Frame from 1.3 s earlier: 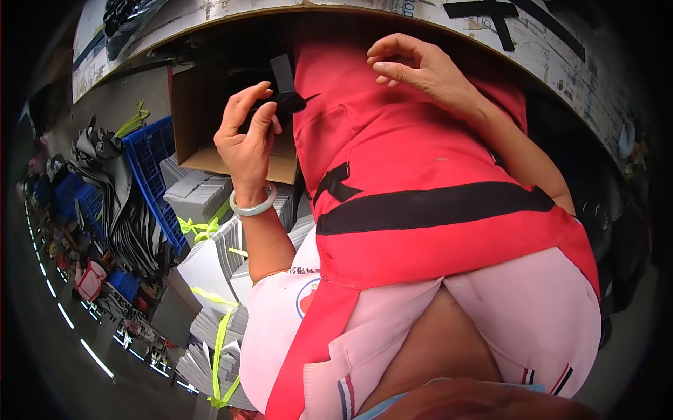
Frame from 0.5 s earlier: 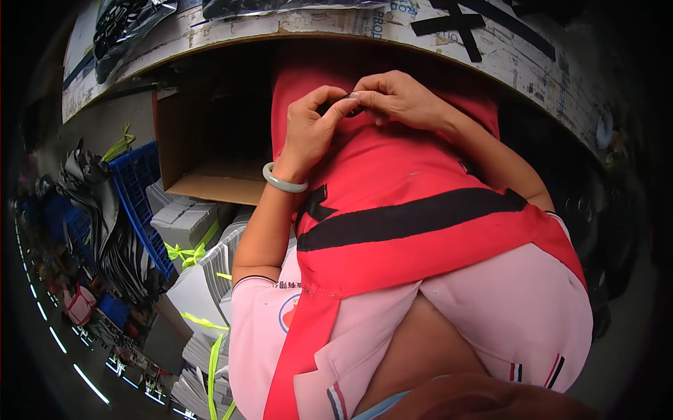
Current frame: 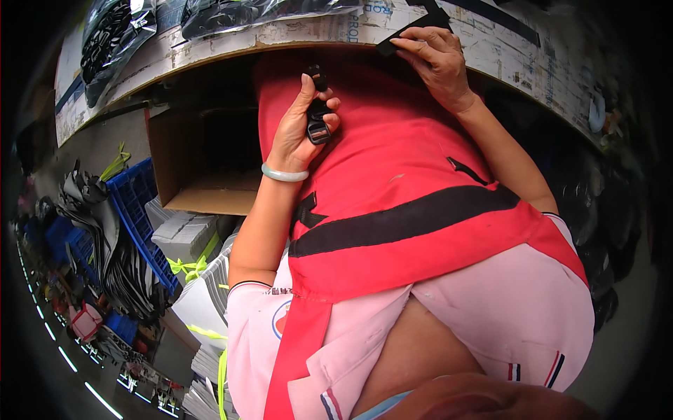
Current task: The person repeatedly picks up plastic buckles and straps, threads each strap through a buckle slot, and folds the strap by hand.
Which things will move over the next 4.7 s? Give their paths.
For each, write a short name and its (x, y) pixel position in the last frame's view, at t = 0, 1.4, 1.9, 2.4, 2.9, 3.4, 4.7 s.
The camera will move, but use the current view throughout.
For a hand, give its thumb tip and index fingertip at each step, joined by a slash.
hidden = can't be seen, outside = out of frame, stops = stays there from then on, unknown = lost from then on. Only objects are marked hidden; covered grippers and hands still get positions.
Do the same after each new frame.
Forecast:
black webbing strap: (408, 31) (376, 105) (350, 83) (350, 93) (341, 90) (345, 105) hidden
black plastic buckle: (316, 78) (343, 81) (335, 79) (340, 79) (334, 80) (342, 93) hidden
left hand: (295, 81)/(316, 80) (346, 97)/(343, 87) (329, 77)/(332, 74) (334, 83)/(334, 73) (331, 87)/(328, 76) (342, 108)/(338, 95) (338, 105)/(339, 96)
right hand: (402, 55)/(397, 40) (352, 75)/(345, 79) (357, 78)/(354, 74) (350, 85)/(357, 90) (348, 79)/(349, 84) (351, 84)/(351, 86) (343, 91)/(348, 89)

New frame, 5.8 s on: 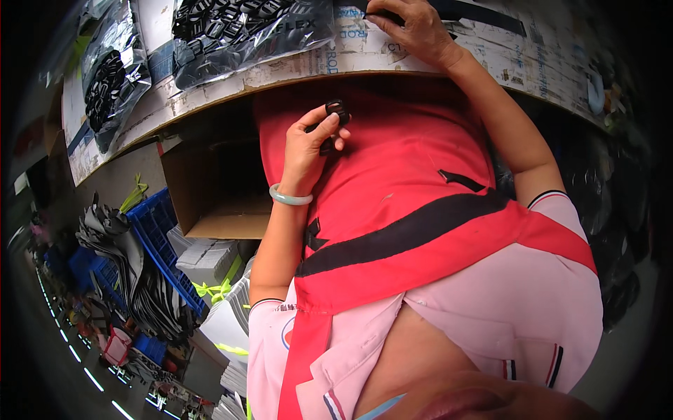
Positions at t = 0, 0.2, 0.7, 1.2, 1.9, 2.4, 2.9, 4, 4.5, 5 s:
black webbing strap: (387, 17) (400, 16) (398, 25) (376, 122) (368, 129) (363, 131) (330, 116) (335, 123) (302, 164) hidden
black plastic buckle: (336, 110) (331, 104) (331, 101) (328, 93) (334, 101) (330, 105) (328, 105) (338, 133) (305, 179) hidden
left hand: (333, 115)/(339, 108) (330, 111)/(335, 110) (327, 109)/(335, 108) (329, 105)/(330, 102) (337, 117)/(333, 107) (323, 110)/(335, 109) (320, 108)/(325, 103) (333, 134)/(337, 126) (297, 179)/(296, 164) (353, 152)/(324, 104)
right hand: (373, 20)/(375, 13) outside outside (341, 90)/(345, 101) (334, 88)/(333, 77) (340, 105)/(334, 105) (344, 110)/(333, 105) (346, 95)/(344, 94) (318, 129)/(317, 121) (333, 157)/(323, 154)

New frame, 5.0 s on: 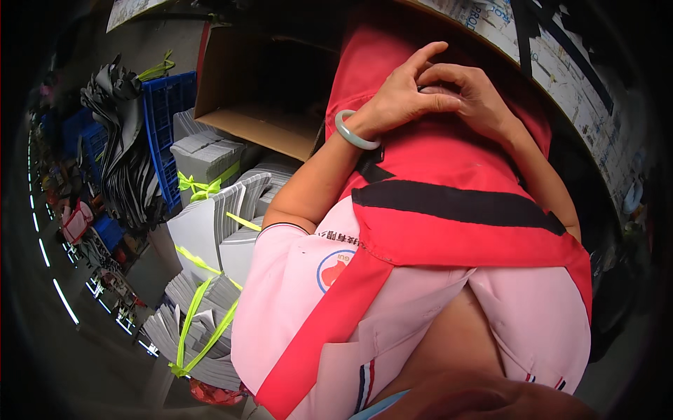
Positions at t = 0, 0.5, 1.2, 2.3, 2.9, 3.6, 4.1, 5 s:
black webbing strap: (523, 38) (523, 38) (503, 85) (491, 76) (473, 40) (463, 64) (460, 58) hidden
black plastic buckle: hidden (431, 65) (457, 29) (449, 36) (452, 33) (455, 57) (448, 64) hidden
left hand: (452, 101)/(443, 47) (427, 67)/(432, 72) (454, 37)/(458, 37) (446, 52)/(448, 41) (444, 32)/(446, 35) (445, 64)/(456, 58) (439, 68)/(448, 61) (415, 33)/(433, 39)
right hand: (429, 95)/(420, 87) (474, 41)/(473, 41) (473, 49)/(465, 60) (464, 38)/(455, 46) (486, 47)/(479, 42) (468, 55)/(458, 57) (464, 45)/(464, 42) (447, 61)/(444, 68)

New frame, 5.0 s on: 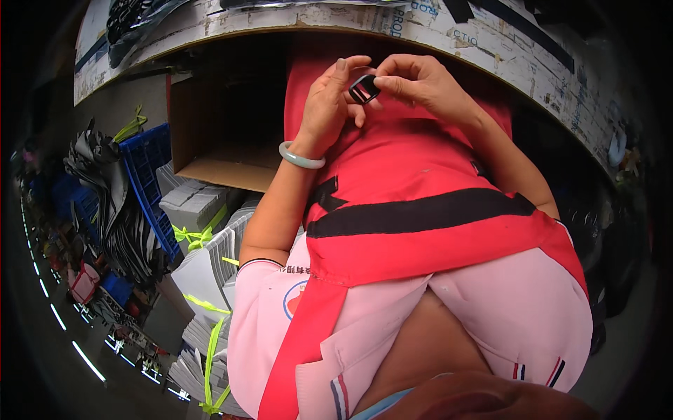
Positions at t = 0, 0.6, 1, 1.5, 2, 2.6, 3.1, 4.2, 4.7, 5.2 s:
black webbing strap: (459, 10) outside (450, 12) (429, 102) (414, 87) (393, 71) (388, 79) hidden hidden hidden
black plastic buckle: (364, 89) (397, 82) (388, 74) (386, 50) (388, 57) (382, 58) (391, 73) hidden hidden hidden
left hand: (345, 63)/(367, 59) (397, 90)/(401, 85) (387, 80)/(392, 81) (385, 64)/(389, 59) (384, 73)/(387, 59) (375, 64)/(375, 56) (381, 85)/(388, 75) outside outside outside
right hand: (381, 81)/(382, 88) outside (467, 17)/(464, 4) (407, 62)/(402, 74) (404, 48)/(390, 54) (401, 72)/(407, 74) (400, 66)/(394, 72) (371, 110)/(367, 103) (375, 116)/(370, 109) (375, 101)/(369, 95)

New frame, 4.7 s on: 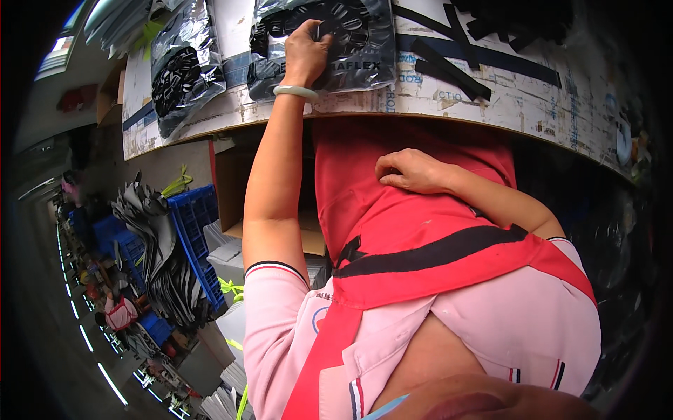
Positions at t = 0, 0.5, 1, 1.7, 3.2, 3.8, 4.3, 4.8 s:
black webbing strap: (452, 69) (452, 69) (452, 69) (452, 69) (452, 69) (441, 68) (412, 172) (408, 170)
handful of black plastic buckles: (319, 34) (296, 49) (334, 85) (385, 191) (386, 183) (382, 185) (366, 152) (368, 153)
black plastic buckle: hidden hidden (364, 113) (375, 172) (401, 157) (387, 149) (384, 132) (384, 130)
left hand: (332, 35)/(322, 26) (297, 17)/(289, 27) (326, 60)/(331, 69) (361, 152)/(389, 157) (395, 157)/(400, 166) (379, 146)/(396, 151) (387, 141)/(390, 142) (387, 142)/(382, 135)
right hand: (386, 181)/(383, 175) (384, 168)/(379, 163) (365, 123)/(359, 128) (374, 182)/(363, 177) (408, 149)/(400, 147) (441, 60)/(446, 50) (402, 144)/(403, 154) (399, 135)/(395, 128)

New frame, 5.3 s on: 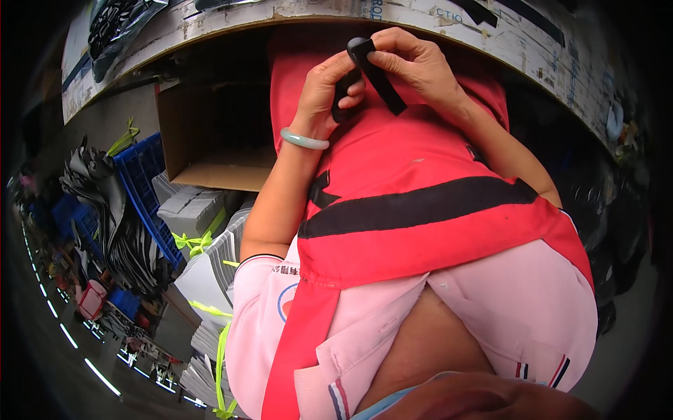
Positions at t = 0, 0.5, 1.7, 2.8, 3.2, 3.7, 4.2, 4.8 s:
black webbing strap: (379, 78) (376, 77) (376, 89) (325, 104) hidden hidden hidden hidden
black webbing strap: (475, 12) (475, 12) (475, 12) (475, 12) (475, 12) (475, 12) outside (420, 71)
handful of black plastic buckles: (343, 97) (343, 86) (335, 92) (294, 126) (269, 139) (302, 117) (338, 94) (347, 84)
black plastic buckle: (359, 48) (364, 53) (369, 79) (320, 116) hidden hidden hidden hidden
left hand: (353, 57)/(366, 53) (356, 56)/(362, 52) (362, 86)/(361, 76) (317, 117)/(315, 113) (252, 100)/(264, 96) (335, 76)/(353, 75) (342, 53)/(356, 64) (360, 58)/(368, 65)
right hand: (372, 56)/(365, 48) (377, 57)/(373, 47) (380, 71)/(375, 77) (328, 80)/(331, 73) (313, 113)/(294, 99) (363, 66)/(356, 62) outside (381, 51)/(376, 63)

